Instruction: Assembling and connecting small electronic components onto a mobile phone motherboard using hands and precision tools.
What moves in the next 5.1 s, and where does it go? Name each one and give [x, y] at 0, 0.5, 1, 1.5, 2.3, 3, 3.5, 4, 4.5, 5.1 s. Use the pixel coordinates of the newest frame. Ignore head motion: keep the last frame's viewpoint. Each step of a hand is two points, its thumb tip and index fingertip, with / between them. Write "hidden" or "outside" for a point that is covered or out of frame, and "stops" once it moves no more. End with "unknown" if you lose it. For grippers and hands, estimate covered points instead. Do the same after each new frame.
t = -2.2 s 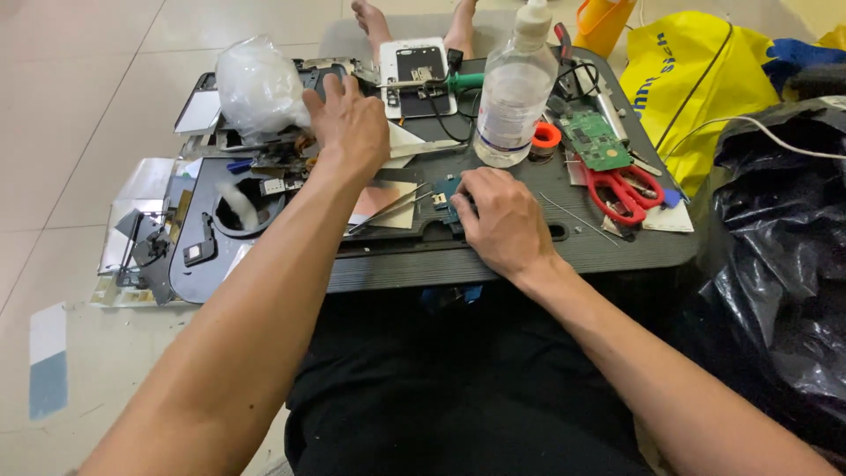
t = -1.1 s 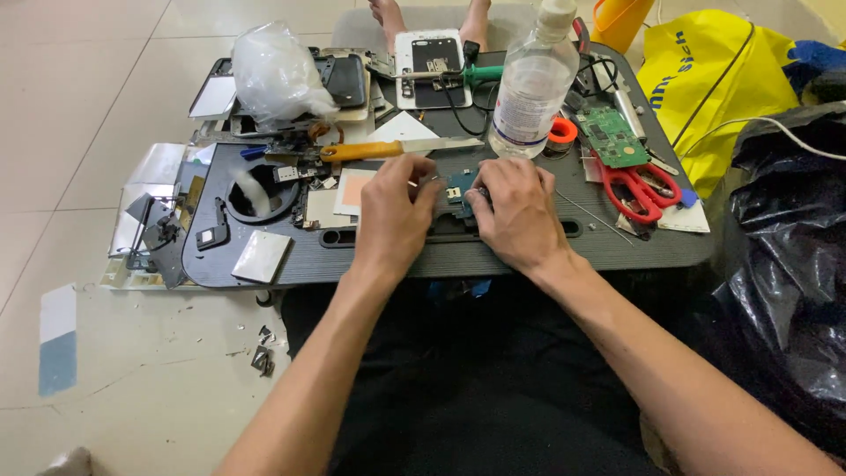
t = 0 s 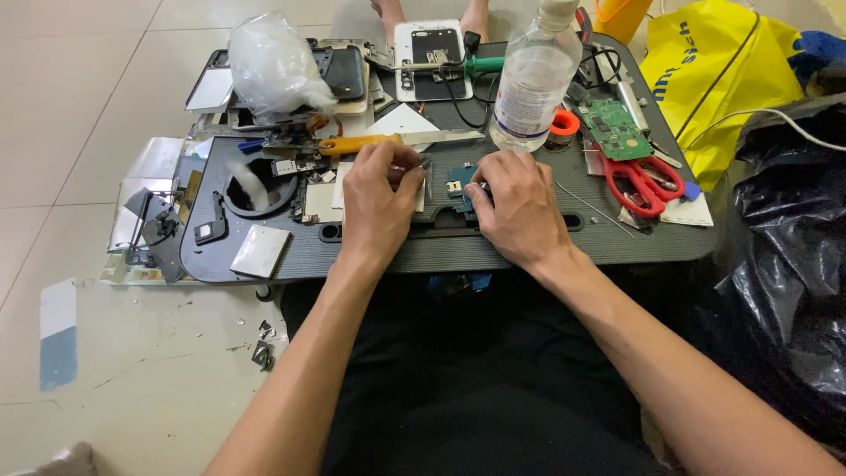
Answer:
metal tweezers: [407, 167] [397, 159] [377, 164] stops
small flex-cable component: hidden hidden [396, 138] [416, 177] [456, 170] hidden hidden hidden hidden hidden
left hand: [420, 172]/[419, 159] [407, 164]/[394, 131] [386, 150]/[386, 136] [407, 188]/[409, 174] [453, 175]/[452, 173] [453, 175]/[454, 176] [457, 177]/[455, 173] [456, 176]/[456, 180] [455, 176]/[456, 179] [455, 184]/[455, 186]
right hand: [467, 184]/[476, 185] [469, 182]/[479, 184] [471, 177]/[482, 180] [469, 173]/[485, 175] stops

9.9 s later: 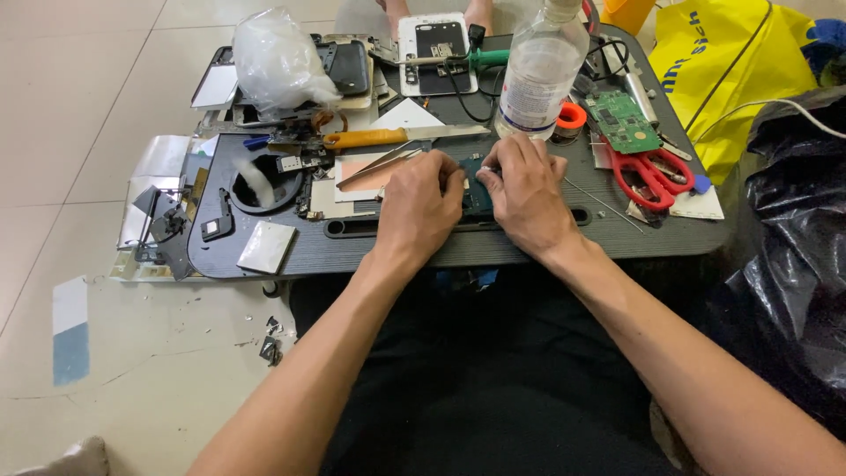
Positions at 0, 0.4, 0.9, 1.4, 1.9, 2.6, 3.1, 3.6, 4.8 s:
left hand: [455, 175]/[456, 180] [458, 182]/[458, 183] [457, 178]/[458, 178] [459, 174]/[460, 172] [458, 172]/[461, 170] [460, 178]/[460, 178] [458, 173]/[455, 162] [458, 174]/[460, 175] [456, 174]/[458, 175]

